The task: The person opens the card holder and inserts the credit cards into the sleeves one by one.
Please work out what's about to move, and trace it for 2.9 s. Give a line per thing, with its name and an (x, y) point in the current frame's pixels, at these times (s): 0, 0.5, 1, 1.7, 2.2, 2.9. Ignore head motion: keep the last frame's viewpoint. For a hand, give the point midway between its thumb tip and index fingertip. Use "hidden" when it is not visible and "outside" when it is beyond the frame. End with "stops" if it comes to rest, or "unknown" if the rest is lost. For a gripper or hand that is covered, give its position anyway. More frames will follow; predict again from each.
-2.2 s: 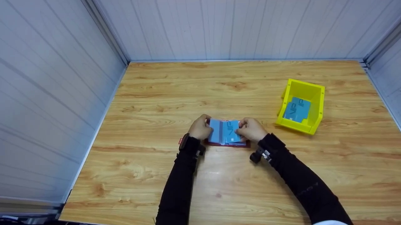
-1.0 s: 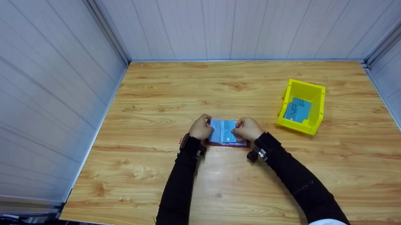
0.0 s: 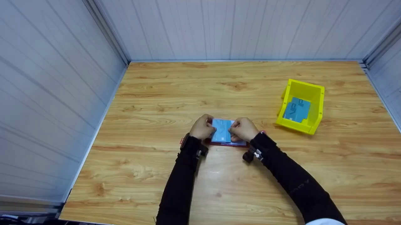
left hand: (212, 123) (212, 123) (212, 124) (219, 124) (227, 132) (227, 132)
right hand: (228, 129) (225, 129) (230, 129) (234, 128) (250, 106) (294, 85)

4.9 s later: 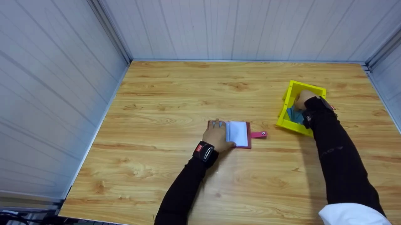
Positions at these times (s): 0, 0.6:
blue VIP card: (300, 111) (305, 100)
right hand: (296, 105) (302, 88)

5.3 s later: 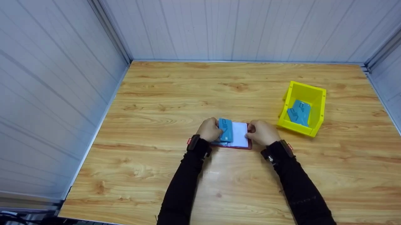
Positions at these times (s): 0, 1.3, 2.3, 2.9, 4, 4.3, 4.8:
blue VIP card: (226, 130) (228, 134) (237, 134) stops
left hand: (218, 130) (220, 132) (228, 132) (231, 132) stops
right hand: (246, 133) (245, 133) (245, 132) (246, 133) (263, 109) (281, 92) (298, 95)

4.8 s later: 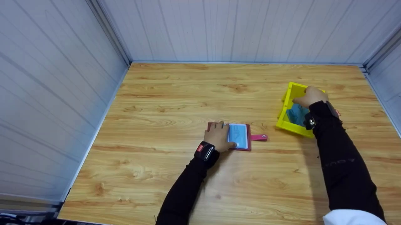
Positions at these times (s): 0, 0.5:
right hand: (297, 96) (290, 112)

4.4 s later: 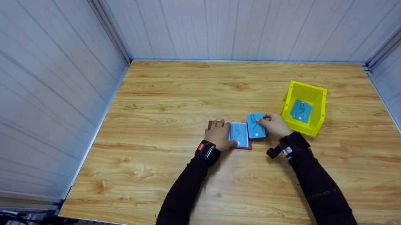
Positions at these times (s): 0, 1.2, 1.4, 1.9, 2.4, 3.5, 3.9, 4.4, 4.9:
blue VIP card: (239, 135) (244, 131) (245, 132) (241, 131) (230, 132) (221, 134) stops
blue VIP card: (256, 126) (258, 131) (259, 132) (260, 132) (261, 132) (244, 131) (239, 134) (235, 133) (232, 133)
left hand: (231, 132) (243, 135) (243, 136) (241, 131) (229, 123) (217, 124) stops
right hand: (256, 120) (257, 125) (257, 125) (258, 126) (259, 126) (245, 124) (240, 128) (236, 128) (235, 127)

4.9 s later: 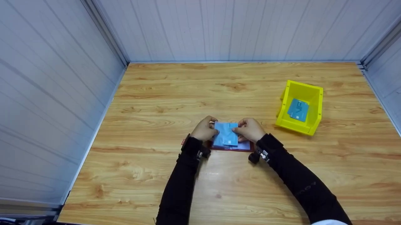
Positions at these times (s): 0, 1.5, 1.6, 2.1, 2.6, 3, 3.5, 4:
left hand: (216, 126) (218, 127) (217, 127) (215, 130) (228, 134) stops
right hand: (233, 128) (230, 129) (231, 130) (240, 130) (243, 127) (255, 117) (285, 87) (293, 95)

